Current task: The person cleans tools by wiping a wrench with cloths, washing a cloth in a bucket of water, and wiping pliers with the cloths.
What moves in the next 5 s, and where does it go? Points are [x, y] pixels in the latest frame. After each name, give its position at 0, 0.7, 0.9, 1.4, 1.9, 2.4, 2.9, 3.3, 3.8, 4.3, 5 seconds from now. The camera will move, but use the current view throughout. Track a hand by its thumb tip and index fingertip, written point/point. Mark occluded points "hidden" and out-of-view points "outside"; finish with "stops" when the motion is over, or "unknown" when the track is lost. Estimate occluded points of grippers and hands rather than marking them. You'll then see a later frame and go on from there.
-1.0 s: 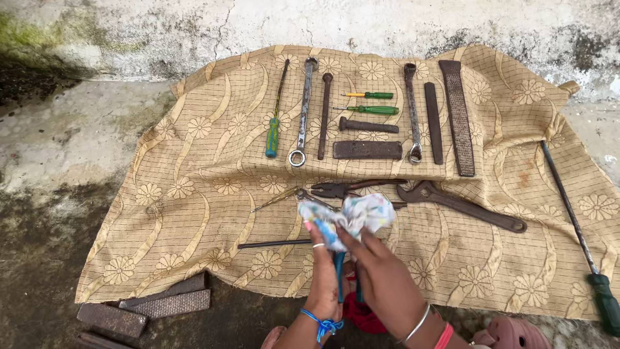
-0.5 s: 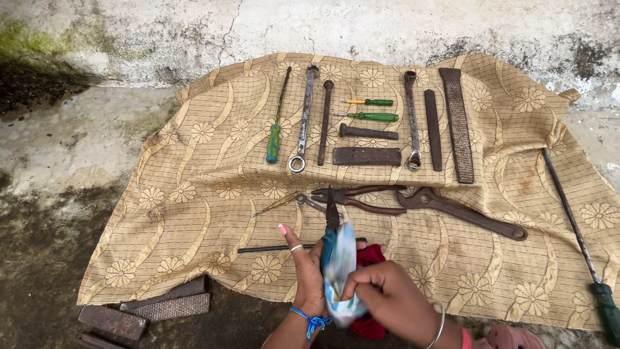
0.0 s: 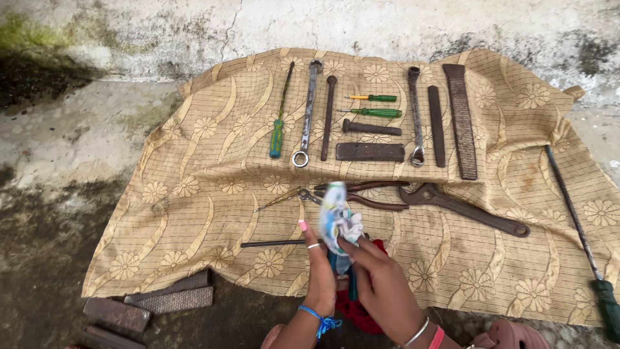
blue-handled long-nose pliers: [339, 254] [354, 264] [372, 244] [352, 238] [352, 238] [366, 237] [348, 231] [357, 224] [363, 258] [327, 255] [335, 290]
white floral cloth: [338, 219] [357, 217] [400, 198] [380, 202] [390, 213] [348, 232] [364, 234] [365, 251] [362, 274] [366, 232] [344, 285]
left hand: [301, 230]/[348, 234] [334, 226]/[360, 264] [381, 259]/[367, 239] [331, 262]/[330, 203] [342, 274]/[324, 208] [361, 278]/[347, 226] [365, 269]/[338, 223] [356, 232]/[349, 220] [339, 218]/[334, 213] [283, 211]/[311, 226] [290, 212]/[312, 233]
right hand: [357, 269]/[343, 241] [379, 255]/[359, 217] [409, 213]/[402, 188] [391, 237]/[366, 210] [397, 225]/[388, 204] [364, 232]/[362, 229] [362, 236]/[355, 231] [358, 244]/[354, 228] [361, 232]/[351, 241] [378, 220]/[374, 224] [331, 262]/[339, 251]

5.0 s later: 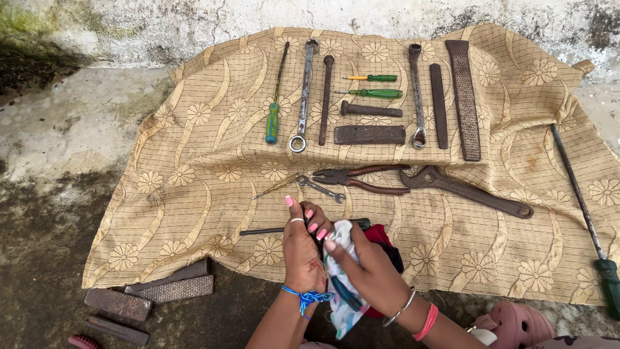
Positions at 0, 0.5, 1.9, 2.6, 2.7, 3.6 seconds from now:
blue-handled long-nose pliers: [334, 276] [310, 242] [308, 234] [292, 229] [280, 227] [335, 220]
white floral cloth: [344, 271] [327, 254] [332, 248] [369, 257] [392, 235] [410, 203]
left hand: [286, 198]/[309, 218] [260, 198]/[286, 212] [255, 200]/[278, 210] [223, 206]/[248, 209] [206, 207]/[232, 209] [282, 187]/[302, 183]
right hand: [330, 247]/[338, 235] [322, 281]/[324, 226] [321, 258]/[331, 234] [356, 264]/[354, 254] [383, 239]/[393, 207] [341, 251]/[342, 205]

